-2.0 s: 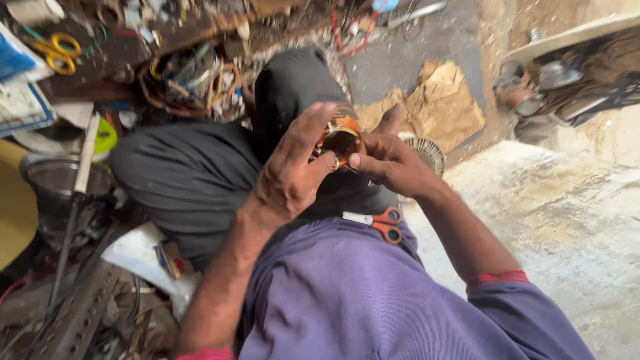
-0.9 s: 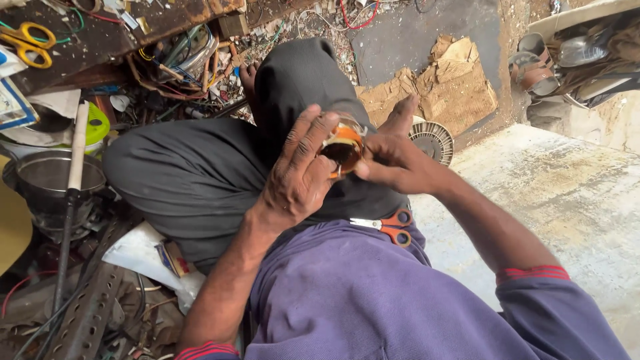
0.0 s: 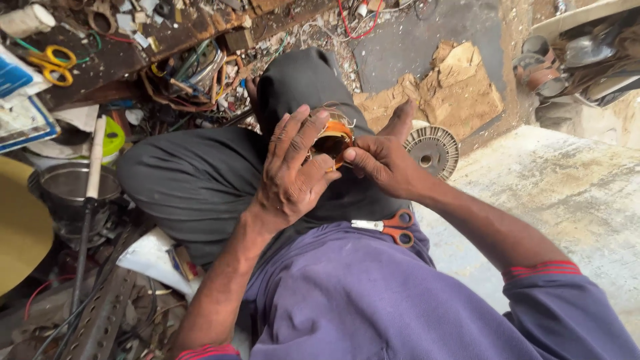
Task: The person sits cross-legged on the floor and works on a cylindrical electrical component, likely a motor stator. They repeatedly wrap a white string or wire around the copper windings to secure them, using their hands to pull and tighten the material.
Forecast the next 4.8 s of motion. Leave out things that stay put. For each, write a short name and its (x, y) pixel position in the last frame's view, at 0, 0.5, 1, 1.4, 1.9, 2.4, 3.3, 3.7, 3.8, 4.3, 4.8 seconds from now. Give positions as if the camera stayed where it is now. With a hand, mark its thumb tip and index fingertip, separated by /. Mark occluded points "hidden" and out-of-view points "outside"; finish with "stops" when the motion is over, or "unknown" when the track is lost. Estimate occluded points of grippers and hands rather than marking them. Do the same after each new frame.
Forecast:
motor stator with copper windings: (329, 141) (331, 143) (329, 148) (336, 151) (328, 146) (334, 148) (329, 145) (332, 150) (327, 150) stops
white binding string: hidden hidden hidden hidden hidden hidden hidden hidden hidden (359, 203) (303, 226)
left hand: (338, 169)/(325, 163) (331, 167)/(332, 170) (336, 176)/(323, 168) (327, 189)/(312, 155) (316, 153)/(301, 136) (321, 170)/(329, 160) (283, 196)/(282, 186) (359, 228)/(358, 174) (361, 227)/(361, 175) (355, 235)/(357, 210) (255, 248)/(254, 245)
right hand: (349, 154)/(349, 166) (349, 154)/(347, 166) (348, 159)/(352, 173) (353, 157)/(354, 175) (352, 152)/(355, 168) (354, 151)/(360, 170) (352, 155)/(363, 168) (352, 155)/(358, 170) (352, 158)/(357, 171) (356, 157)/(361, 171) (362, 162)/(362, 171)

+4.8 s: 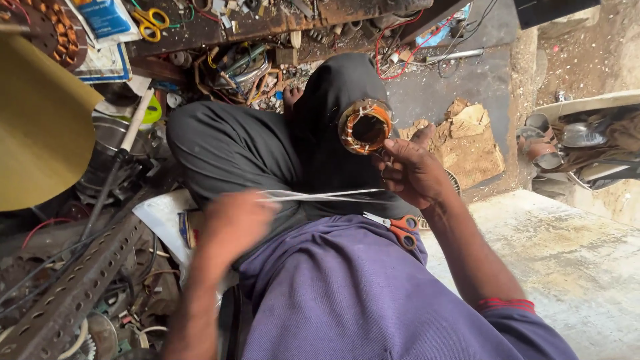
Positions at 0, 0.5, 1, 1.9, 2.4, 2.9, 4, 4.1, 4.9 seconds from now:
motor stator with copper windings: (366, 126) (366, 126) (364, 123) (371, 109) (361, 107) (362, 108) (378, 109) stops
white binding string: (322, 196) (251, 200) (270, 185) (353, 183) (375, 164) (376, 162) (374, 178) (371, 178) (376, 147)
thin copper wire needle: hidden hidden hidden (344, 129) (347, 117) hidden hidden hidden (377, 147)
left hand: (271, 210)/(268, 210) (35, 206)/(41, 206) (342, 190)/(346, 140) (337, 138)/(336, 128) (345, 126)/(345, 114) (351, 128)/(353, 117) (376, 119)/(372, 117) (377, 117)/(370, 118) (373, 142)/(372, 139)
right hand: (391, 142)/(388, 153) (385, 152)/(383, 165) (357, 189)/(366, 157) (376, 166)/(380, 168) (374, 168)/(379, 158) (375, 165)/(390, 143) (383, 152)/(391, 141) (383, 153)/(391, 140) (379, 155)/(381, 153)

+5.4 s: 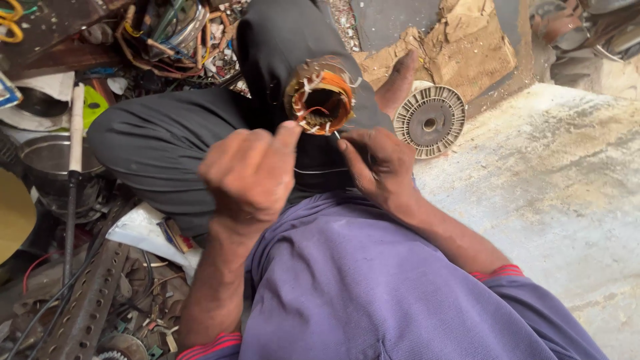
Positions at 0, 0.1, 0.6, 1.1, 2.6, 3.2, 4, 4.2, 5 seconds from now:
motor stator with copper windings: (320, 97) (321, 97) (314, 100) (313, 101) (316, 97) (318, 95) (316, 114) (306, 116) (319, 102)
white binding string: (320, 171) (321, 171) (336, 139) (336, 139) (335, 137) (334, 135) (330, 150) (321, 152) (334, 172)
thin copper wire needle: (313, 111) (316, 107) (304, 124) (304, 129) hidden hidden hidden hidden hidden
left hand: (287, 130)/(290, 121) (297, 130)/(295, 119) (307, 137)/(304, 127) (297, 138)/(298, 130) (305, 118)/(300, 133) (308, 116)/(299, 133) (324, 173)/(319, 165) (317, 168)/(313, 158) (312, 108)/(304, 122)
right hand: (345, 142)/(348, 135) (342, 145)/(345, 137) (339, 145)/(341, 138) (339, 147)/(341, 139) (339, 147)/(343, 140) (338, 143)/(341, 137) (333, 174)/(331, 163) (326, 174)/(327, 167) (348, 148)/(343, 130)

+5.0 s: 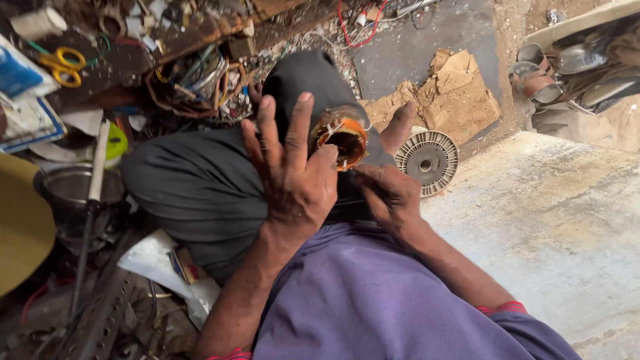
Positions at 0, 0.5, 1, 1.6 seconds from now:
white binding string: (348, 202) (350, 170) stops

